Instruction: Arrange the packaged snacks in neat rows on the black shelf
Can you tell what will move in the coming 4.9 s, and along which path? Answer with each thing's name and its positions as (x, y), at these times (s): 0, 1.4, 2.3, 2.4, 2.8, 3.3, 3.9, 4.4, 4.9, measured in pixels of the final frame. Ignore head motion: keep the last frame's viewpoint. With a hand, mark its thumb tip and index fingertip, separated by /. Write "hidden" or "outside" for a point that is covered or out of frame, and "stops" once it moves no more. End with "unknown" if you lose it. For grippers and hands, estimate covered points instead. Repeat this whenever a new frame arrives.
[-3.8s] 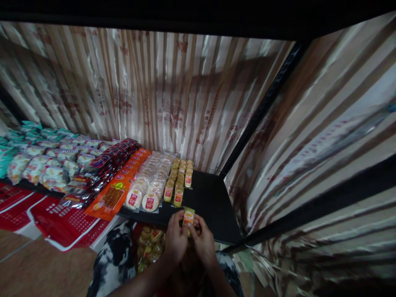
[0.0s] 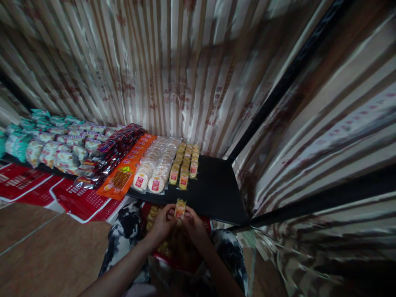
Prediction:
small yellow snack packet with red label: (180, 210) (194, 174) stops
small yellow snack packet with red label: hidden hidden hidden hidden hidden (181, 227) (188, 217) (201, 197) (194, 180)
left hand: (178, 219)/(179, 210) (198, 189)/(198, 180) unknown
right hand: (182, 216)/(180, 208) (197, 179)/(198, 176) (176, 231)/(172, 224) (177, 230)/(173, 224) (177, 225)/(176, 225) (190, 226)/(186, 223) (193, 216)/(192, 210) (203, 200)/(206, 192) (197, 183)/(199, 180)

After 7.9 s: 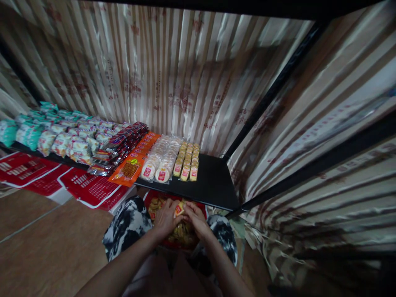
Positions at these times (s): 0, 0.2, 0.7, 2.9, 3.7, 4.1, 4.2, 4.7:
small yellow snack packet with red label: (179, 210) (186, 205) (198, 194) (202, 151) stops
left hand: (182, 216)/(180, 203) (183, 206)/(179, 196) (197, 190)/(201, 179) (215, 177)/(215, 170) (182, 219)/(186, 219) (184, 216)/(187, 213) unknown
right hand: (185, 205)/(183, 205) (195, 204)/(194, 200) (202, 196)/(200, 193) (207, 172)/(204, 167) (193, 214)/(191, 214) (194, 214)/(191, 212) (195, 214)/(191, 211) (194, 215)/(190, 205)

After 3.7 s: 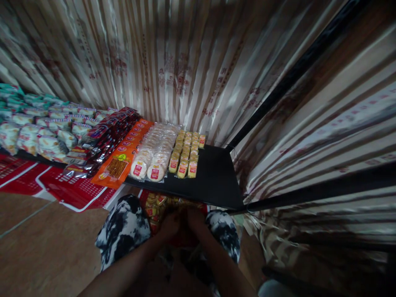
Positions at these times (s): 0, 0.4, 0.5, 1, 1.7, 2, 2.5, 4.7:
small yellow snack packet with red label: hidden hidden hidden (180, 211) (204, 197) (215, 180) (211, 152) (201, 147)
right hand: (191, 212)/(188, 211) (192, 211)/(189, 208) (193, 212)/(189, 208) (192, 217)/(187, 205) (206, 203)/(207, 196) (215, 184)/(217, 179) (211, 156)/(212, 154) unknown

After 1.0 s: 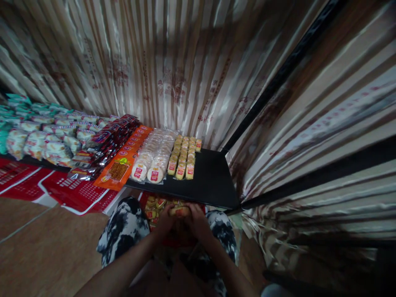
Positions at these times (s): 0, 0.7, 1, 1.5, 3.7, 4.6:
small yellow snack packet with red label: (179, 211) (201, 196) (210, 180) (207, 154) (197, 150) (197, 150)
left hand: (177, 215)/(177, 207) (200, 201)/(196, 200) (204, 190)/(204, 183) (209, 164)/(207, 160) (178, 238)/(185, 238) (180, 228)/(179, 224)
right hand: (190, 217)/(186, 205) (203, 201)/(204, 196) (211, 184)/(213, 180) (207, 159)/(209, 157) unknown

